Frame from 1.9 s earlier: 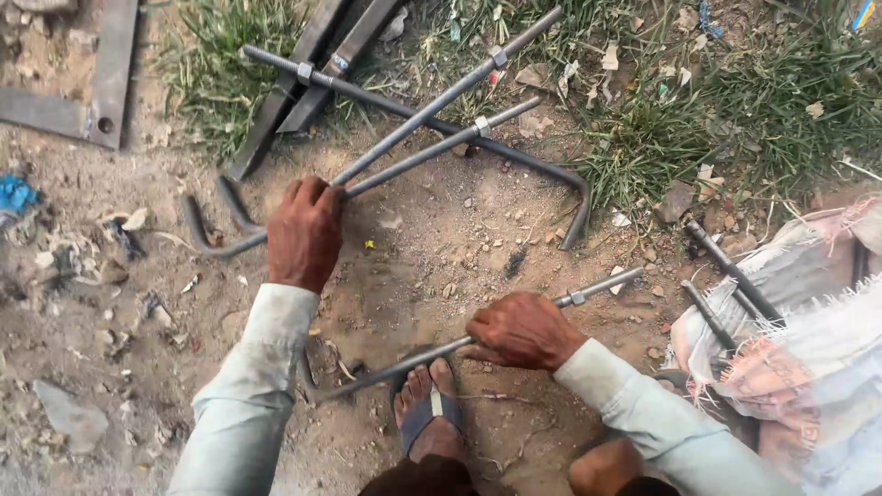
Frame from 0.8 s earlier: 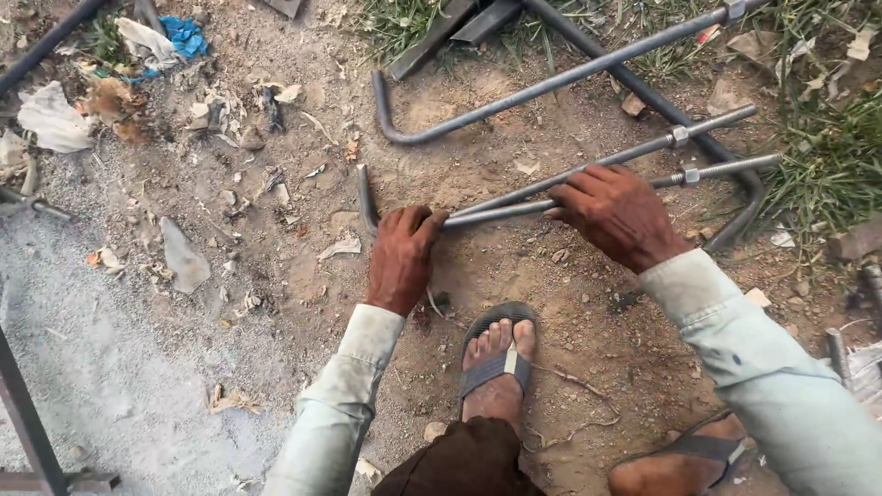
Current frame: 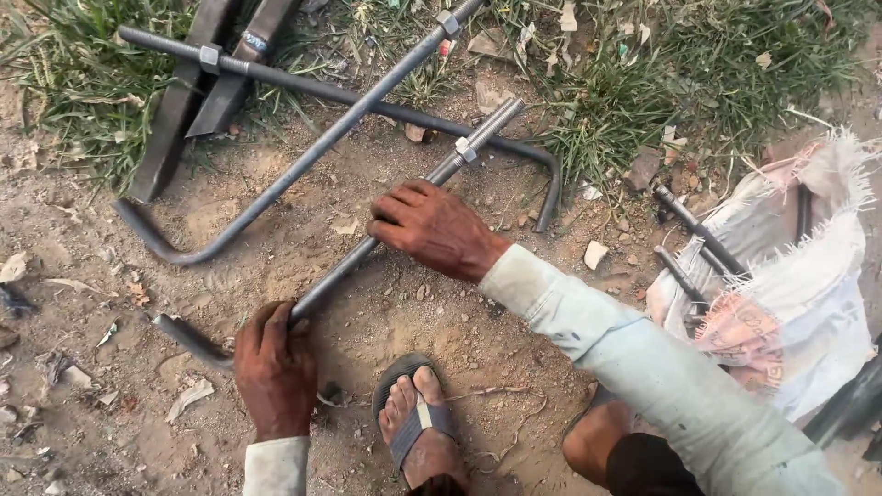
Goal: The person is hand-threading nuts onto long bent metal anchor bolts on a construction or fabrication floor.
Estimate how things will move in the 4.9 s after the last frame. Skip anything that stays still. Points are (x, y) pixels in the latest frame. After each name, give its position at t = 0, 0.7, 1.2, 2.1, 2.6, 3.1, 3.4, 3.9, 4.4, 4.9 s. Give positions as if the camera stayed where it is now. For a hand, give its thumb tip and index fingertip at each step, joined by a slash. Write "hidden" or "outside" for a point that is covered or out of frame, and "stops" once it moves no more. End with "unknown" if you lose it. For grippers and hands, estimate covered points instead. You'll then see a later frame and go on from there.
bent anchor bolt with nut: (361, 251) (405, 211) (422, 226) (450, 234) (443, 241) (408, 177) (411, 182) (411, 182) (410, 187) (368, 204)
bent anchor bolt with nut: (364, 255) (452, 185) (452, 185) (452, 185) (452, 185) (422, 177) (428, 184) (431, 182) (395, 199) (360, 215)
left hand: (300, 323)/(289, 305) (411, 221)/(402, 201) (438, 217)/(428, 199) (433, 246)/(436, 227) (442, 253)/(433, 235) (427, 183)/(419, 179) (442, 187)/(429, 184) (440, 186)/(430, 185) (429, 198)/(423, 165) (301, 263)/(298, 247)
right hand: (386, 236)/(373, 227) (487, 254)/(490, 239) (494, 242)/(495, 228) (508, 210)/(497, 191) (538, 214)/(487, 189) (478, 146)/(465, 144) (483, 150)/(477, 150) (492, 146)/(468, 151) (511, 141)/(516, 125) (484, 121)/(478, 107)

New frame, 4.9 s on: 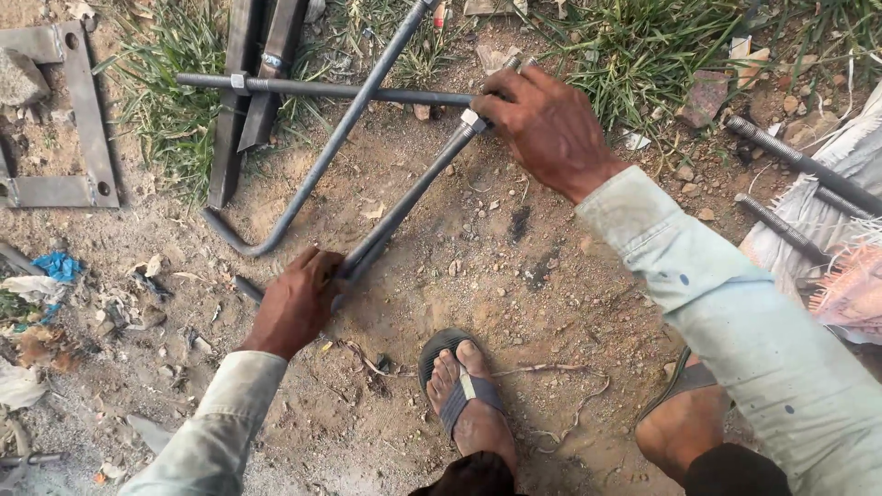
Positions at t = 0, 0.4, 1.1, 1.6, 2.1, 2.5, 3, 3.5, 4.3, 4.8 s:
bent anchor bolt with nut: (390, 220) (389, 222) (394, 219) (396, 227) (401, 217) (393, 222) (401, 226) (399, 222) (396, 236) (400, 237)
left hand: (344, 279)/(342, 265) (329, 288)/(331, 274) (340, 293)/(337, 282) (350, 304)/(344, 288) (336, 305)/(338, 295) (337, 317)/(334, 304) (360, 307)/(355, 294) (361, 300)/(356, 288) (356, 306)/(354, 286) (363, 310)/(359, 288)
right hand: (489, 121)/(479, 109) (489, 111)/(479, 105) (492, 102)/(488, 103) (480, 123)/(473, 111) (485, 127)/(469, 112) (469, 130)/(444, 111) (468, 109)/(463, 110) (472, 116)/(465, 108) (489, 119)/(468, 108) (491, 127)/(467, 105)

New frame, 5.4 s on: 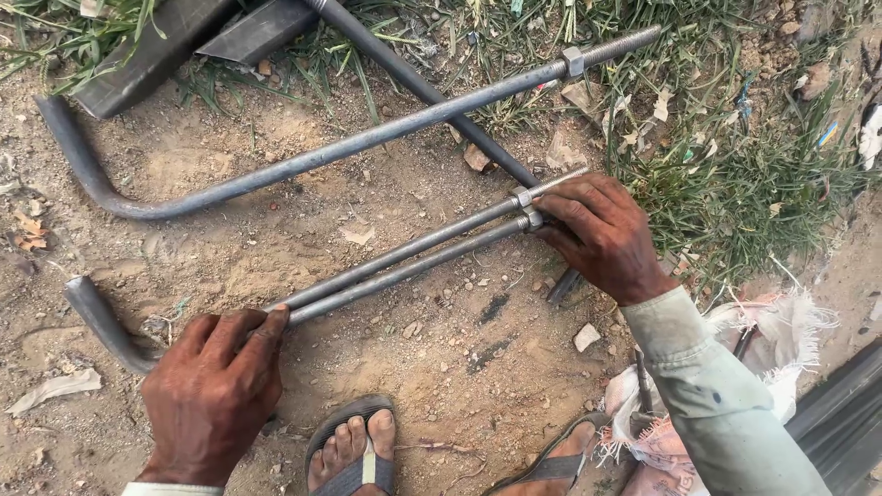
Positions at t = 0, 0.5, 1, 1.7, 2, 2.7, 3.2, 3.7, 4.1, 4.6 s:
bent anchor bolt with nut: (386, 280) (392, 265) (374, 267) (387, 265) (375, 287) (400, 283) (424, 344) (406, 373) (371, 408) (389, 412)
left hand: (276, 337)/(283, 312) (270, 322)/(272, 306) (251, 333)/(250, 314) (237, 332)/(239, 305) (210, 366)/(213, 340) (367, 323)/(362, 279) (377, 364)/(391, 327) (350, 395)/(373, 347) (328, 430)/(337, 395) (333, 439)/(329, 405)
right hand: (536, 233)/(540, 202) (542, 213)/(536, 187) (537, 196)/(522, 176) (539, 205)/(529, 183) (548, 214)/(540, 196) (563, 233)/(558, 215) (596, 342)/(584, 290) (576, 384)/(566, 336) (516, 442)/(526, 409) (543, 422)/(534, 366)

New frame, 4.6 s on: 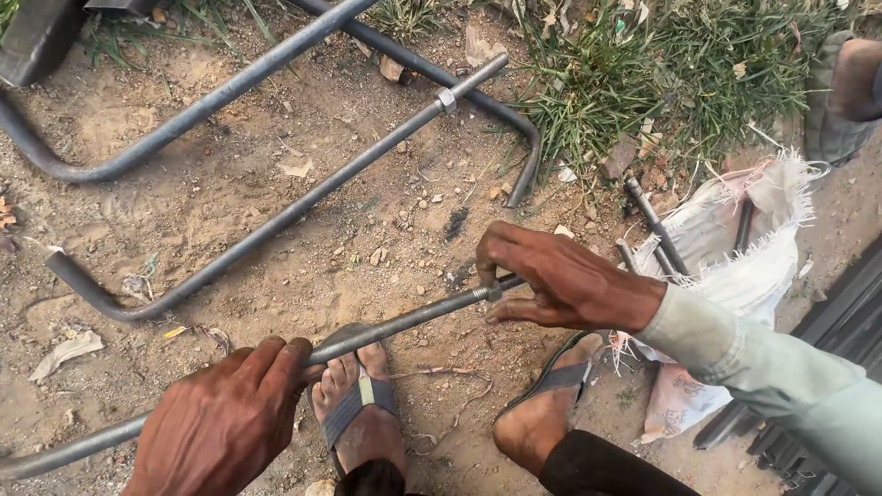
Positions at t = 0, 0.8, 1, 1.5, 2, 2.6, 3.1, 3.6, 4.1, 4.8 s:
bent anchor bolt with nut: (345, 346) (360, 291) (348, 288) (342, 287) (341, 271) (347, 216) (337, 216) (332, 216) (320, 200) (315, 206)
left hand: (300, 382)/(294, 355) (333, 323)/(328, 296) (318, 321)/(319, 296) (312, 323)/(311, 294) (320, 301)/(312, 273) (326, 250)/(323, 220) (313, 246)/(313, 218) (308, 240)/(301, 217) (284, 221)/(283, 209) (285, 231)/(284, 211)
right hand: (492, 325)/(479, 277) (491, 246)/(478, 199) (486, 227)/(484, 200) (490, 241)/(475, 187) (496, 192)/(487, 169) (478, 119)/(472, 100) (479, 120)/(471, 100) (472, 121)/(467, 106) (462, 103)/(455, 82) (465, 115)/(459, 99)

